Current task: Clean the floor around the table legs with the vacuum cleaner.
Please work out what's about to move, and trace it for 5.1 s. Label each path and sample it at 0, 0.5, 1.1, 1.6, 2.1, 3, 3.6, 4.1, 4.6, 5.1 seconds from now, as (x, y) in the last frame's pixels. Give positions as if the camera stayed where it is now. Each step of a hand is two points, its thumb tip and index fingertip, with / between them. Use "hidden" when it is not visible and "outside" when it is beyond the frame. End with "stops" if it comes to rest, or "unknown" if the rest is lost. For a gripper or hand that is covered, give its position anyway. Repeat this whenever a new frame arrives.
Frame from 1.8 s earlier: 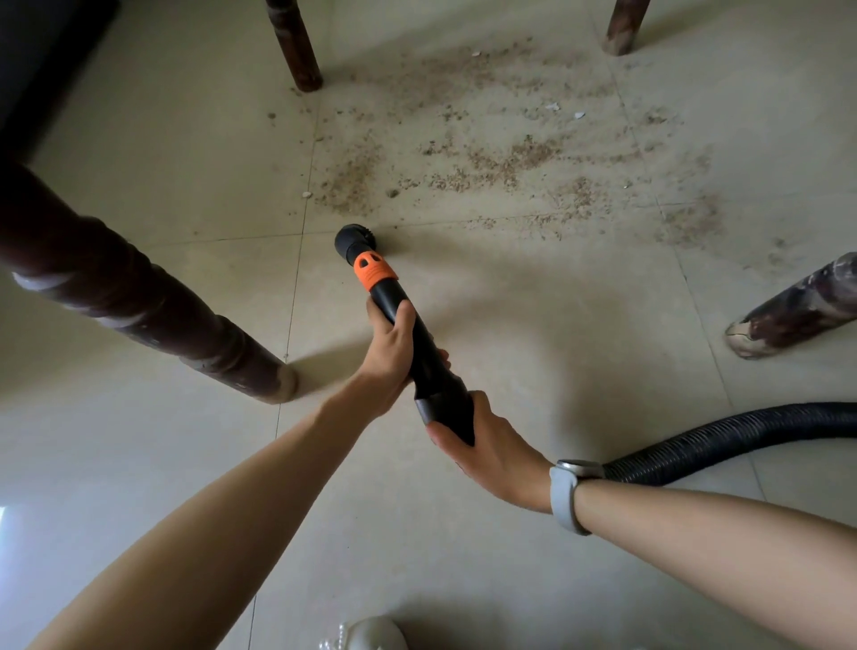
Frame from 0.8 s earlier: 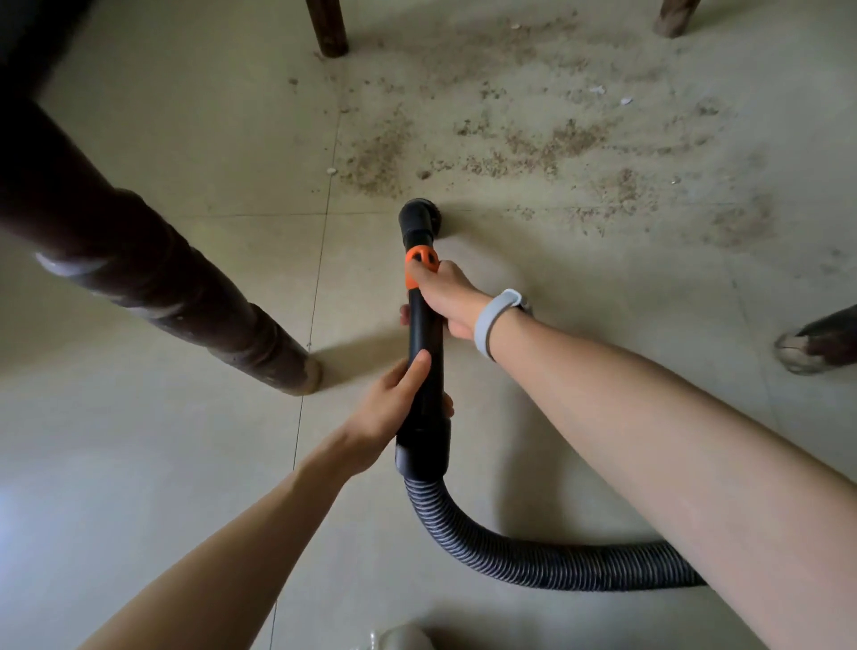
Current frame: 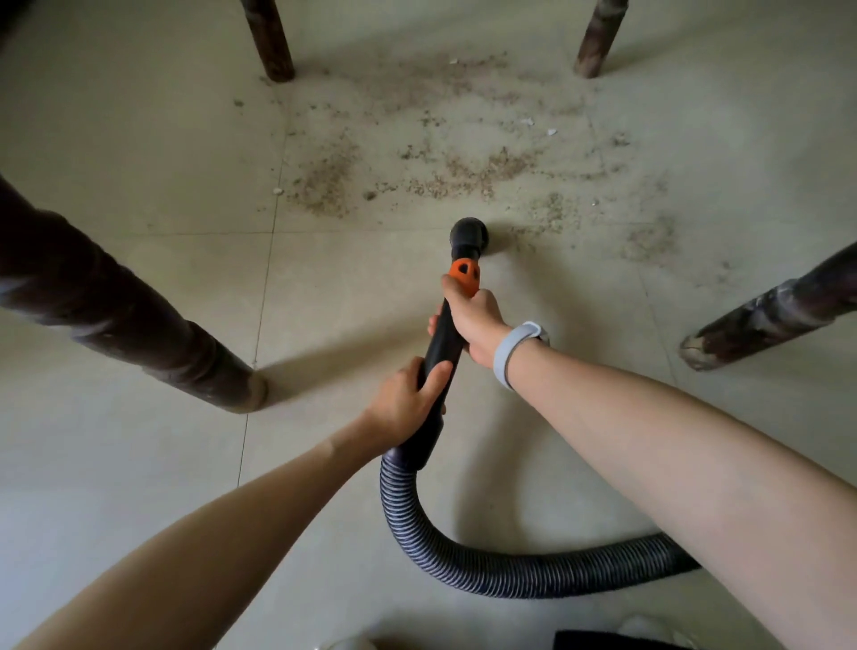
black and orange vacuum wand with hose: (454, 319) (446, 322) (548, 338) (515, 302) (594, 316) (615, 317) (652, 318) (620, 338) (606, 291) (612, 308)
left hand: (445, 363)/(435, 384) (437, 369)/(429, 385) (532, 379)/(509, 393) (512, 334)/(494, 357) (580, 344)/(546, 367) (591, 343)/(557, 361) (613, 340)/(579, 350) (584, 374)/(542, 378) (579, 322)/(548, 345) (577, 339)/(553, 357)
right hand: (440, 279)/(445, 299) (426, 293)/(438, 306) (534, 307)/(535, 321) (498, 266)/(502, 284) (582, 285)/(575, 304) (614, 282)/(596, 307) (671, 282)/(638, 307) (620, 305)/(604, 327) (608, 255)/(595, 276) (615, 276)/(601, 300)

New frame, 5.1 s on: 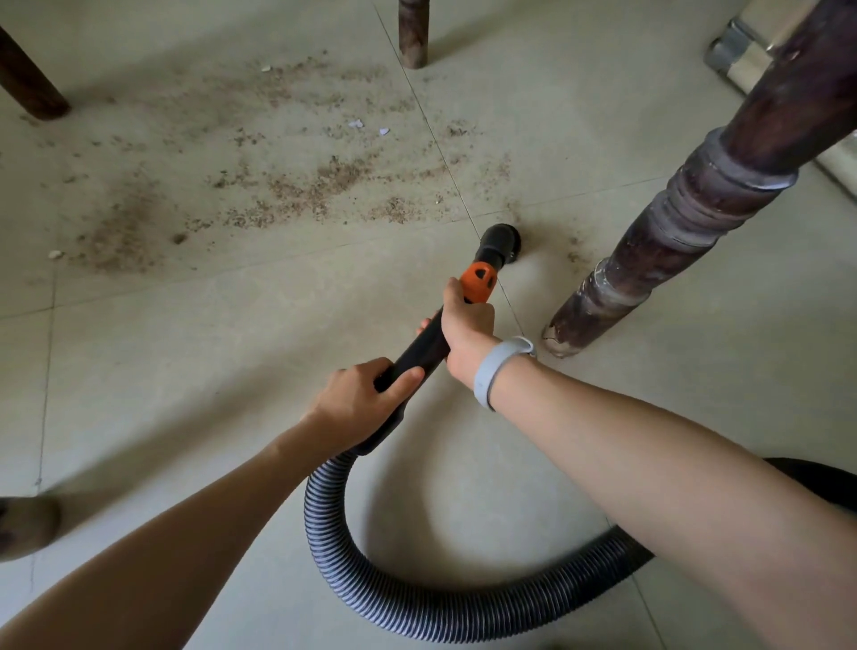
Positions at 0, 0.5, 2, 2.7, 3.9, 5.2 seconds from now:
black and orange vacuum wand with hose: (450, 319) (465, 269) (499, 259) (480, 302) (506, 286) (433, 291)
left hand: (414, 365)/(388, 393) (436, 308)/(415, 341) (451, 304)/(429, 310) (410, 339)/(401, 334) (452, 326)/(428, 326) (410, 378)/(380, 370)
right hand: (449, 283)/(449, 308) (455, 230)/(457, 259) (508, 227)/(494, 250) (497, 274)/(475, 291) (514, 262)/(488, 284) (431, 263)/(413, 301)

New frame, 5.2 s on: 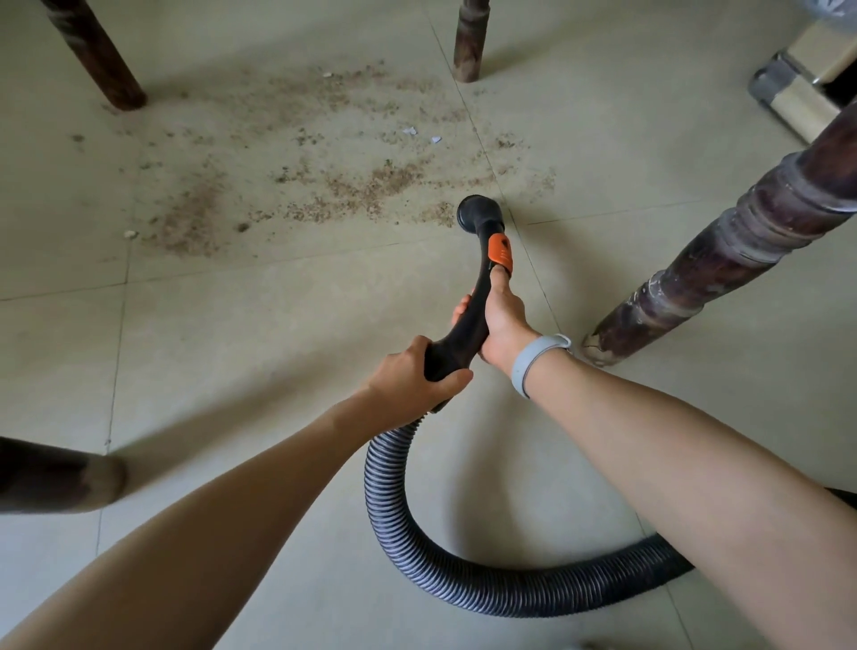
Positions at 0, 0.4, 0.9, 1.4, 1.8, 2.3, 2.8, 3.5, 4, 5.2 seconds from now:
black and orange vacuum wand with hose: (490, 291) (484, 300) (469, 278) (423, 281) (398, 279) (364, 274) (332, 275) (288, 269) (262, 279) (226, 269)
left hand: (466, 371)/(435, 362) (470, 387)/(437, 374) (460, 358)/(425, 350) (417, 361)/(387, 358) (398, 361)/(370, 358) (364, 358)/(337, 363) (327, 360)/(302, 367) (296, 348)/(270, 359) (283, 358)/(253, 370) (252, 344)/(233, 358)
right hand: (488, 265)/(468, 300) (483, 270)/(467, 311) (465, 243)/(454, 284) (420, 247)/(411, 288) (397, 240)/(389, 287) (357, 228)/(356, 280) (329, 243)/(325, 286) (282, 230)/(287, 276) (244, 232)/(266, 284) (219, 230)/(229, 273)

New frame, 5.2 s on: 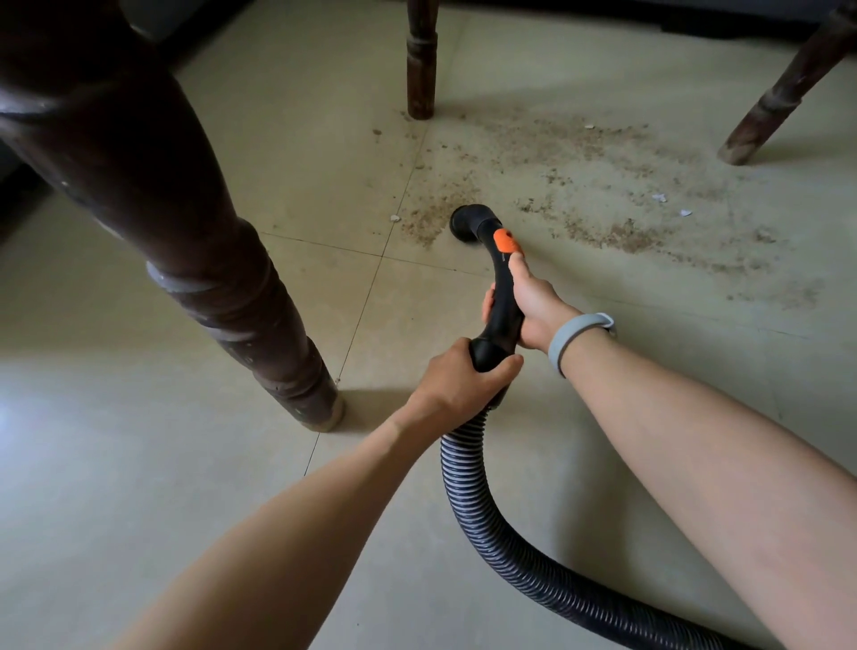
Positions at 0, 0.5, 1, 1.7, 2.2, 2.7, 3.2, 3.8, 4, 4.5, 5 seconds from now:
black and orange vacuum wand with hose: (508, 281) (486, 284) (489, 316) (454, 268) (439, 303) (469, 303) (485, 395) (494, 423) (510, 423) (499, 432) (515, 447)
left hand: (517, 356)/(488, 359) (496, 354)/(470, 360) (508, 398)/(473, 396) (468, 328)/(443, 338) (463, 380)/(431, 383) (489, 384)/(458, 384) (536, 520)/(510, 509) (394, 523)/(384, 454) (373, 535)/(370, 449) (375, 545)/(376, 458) (380, 529)/(379, 458)
right hand: (507, 245)/(494, 283) (472, 263)/(471, 291) (471, 299)/(473, 325) (440, 245)/(444, 274) (421, 289)/(425, 315) (451, 288)/(455, 313) (462, 383)/(470, 403) (468, 419)/(473, 427) (486, 415)/(489, 434) (476, 422)/(483, 436) (488, 441)/(500, 455)

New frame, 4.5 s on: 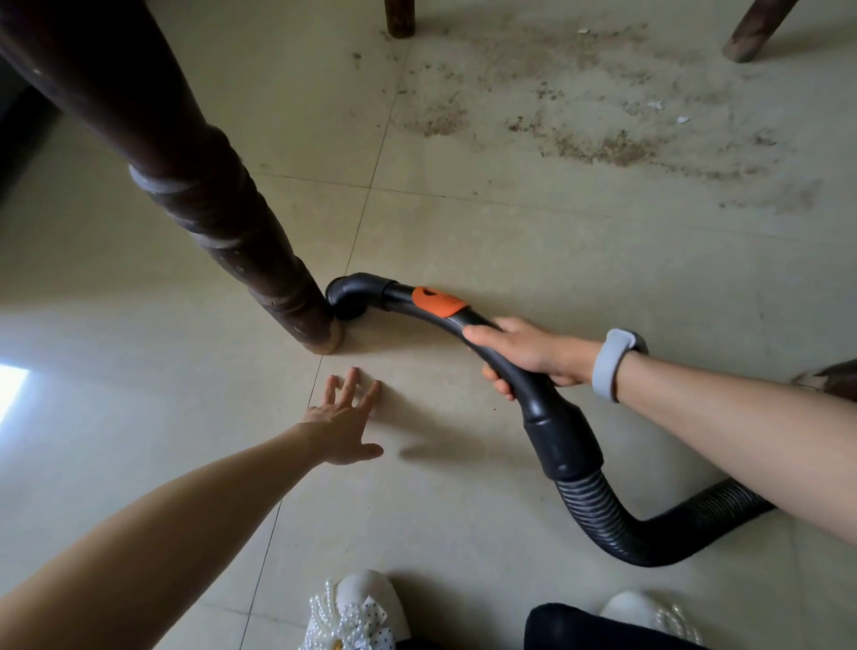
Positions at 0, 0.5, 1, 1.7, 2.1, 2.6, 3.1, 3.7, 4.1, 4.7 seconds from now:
black and orange vacuum wand with hose: (482, 336) (496, 348) (606, 331) (675, 420) (728, 471) (727, 434) (578, 282) (565, 242) (558, 244) (574, 349)
left hand: (380, 447)/(376, 377) (383, 434)/(379, 376) (424, 407)/(418, 353) (426, 405)/(416, 342) (476, 406)/(477, 328) (483, 377)/(478, 317) (455, 388)/(448, 329) (437, 408)/(434, 330) (436, 407)/(436, 330) (432, 398)/(437, 331)
right hand: (460, 329)/(468, 342) (471, 344)/(483, 357) (574, 325)/(589, 338) (645, 431)/(675, 432) (695, 483)/(726, 484) (690, 436)/(724, 447) (554, 283)/(583, 285) (546, 242)/(558, 255) (535, 241)/(546, 253) (555, 357)/(580, 356)

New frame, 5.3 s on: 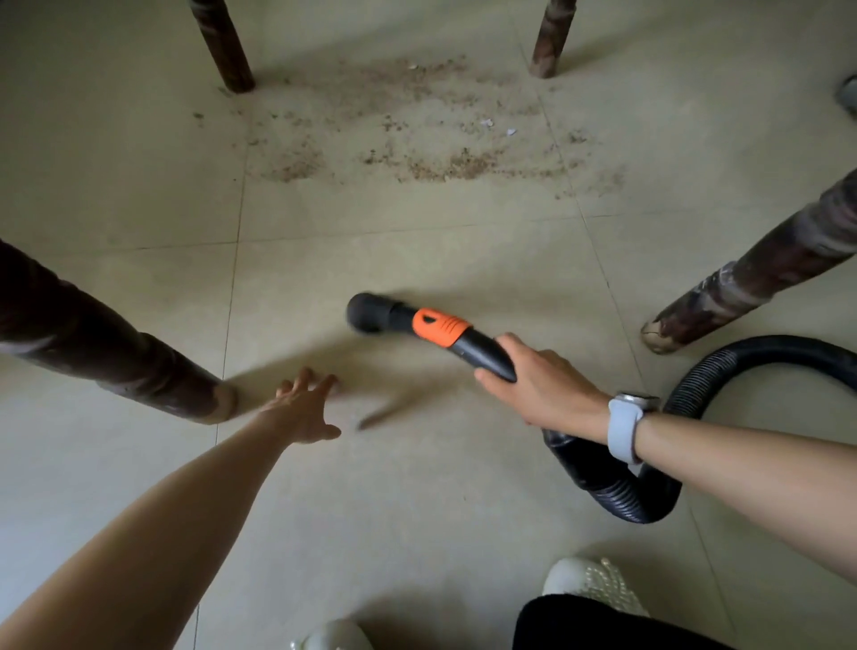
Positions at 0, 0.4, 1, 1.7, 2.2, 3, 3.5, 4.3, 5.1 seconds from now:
black and orange vacuum wand with hose: (493, 359) (507, 350) (449, 342) (489, 484) hidden hidden hidden outside outside
left hand: (340, 429)/(335, 372) (344, 431)/(337, 375) (359, 386)/(333, 354) (56, 412)/(179, 444) unknown
right hand: (474, 370)/(496, 361) (489, 353)/(514, 349) (429, 354)/(455, 353) unknown

